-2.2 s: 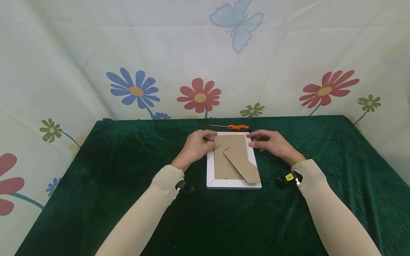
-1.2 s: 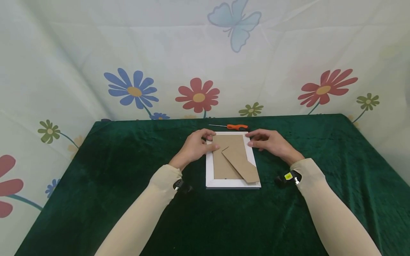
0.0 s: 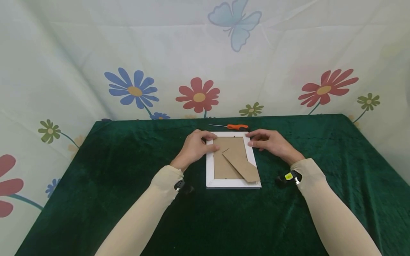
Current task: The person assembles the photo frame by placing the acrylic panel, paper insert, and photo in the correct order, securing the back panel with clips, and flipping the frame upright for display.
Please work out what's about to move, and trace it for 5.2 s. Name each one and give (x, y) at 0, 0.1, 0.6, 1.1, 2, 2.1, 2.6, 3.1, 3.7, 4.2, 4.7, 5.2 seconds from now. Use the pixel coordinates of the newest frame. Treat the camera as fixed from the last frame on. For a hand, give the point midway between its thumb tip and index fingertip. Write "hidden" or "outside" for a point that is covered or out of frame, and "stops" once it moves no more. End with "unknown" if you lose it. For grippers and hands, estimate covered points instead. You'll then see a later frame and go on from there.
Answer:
right hand: (243, 139) (243, 139) (243, 139) (243, 139) (243, 137) (244, 135) (242, 126) (235, 122) (230, 126) (228, 127) (228, 126) (233, 123)

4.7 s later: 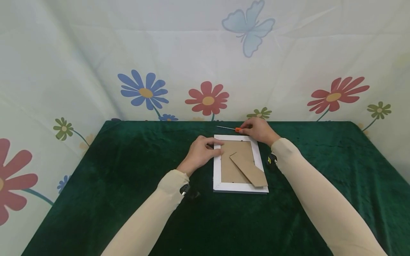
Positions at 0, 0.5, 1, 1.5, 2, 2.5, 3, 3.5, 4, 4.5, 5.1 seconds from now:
orange-handled screwdriver: (236, 129) (242, 126) (252, 127) (260, 135) (270, 143) (276, 154) (281, 159) stops
right hand: (236, 130) (240, 127) (250, 129) (258, 136) (268, 144) (273, 153) (277, 157) stops

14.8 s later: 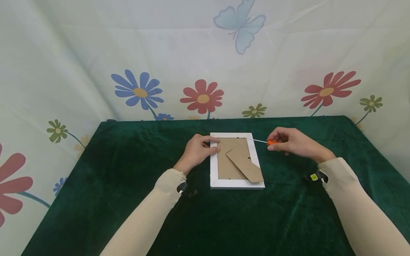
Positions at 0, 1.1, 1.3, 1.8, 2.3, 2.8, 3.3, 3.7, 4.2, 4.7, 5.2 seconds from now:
orange-handled screwdriver: (269, 142) (260, 138) (260, 138) (261, 140) stops
right hand: (263, 144) (254, 139) (255, 139) (255, 139) (255, 141) stops

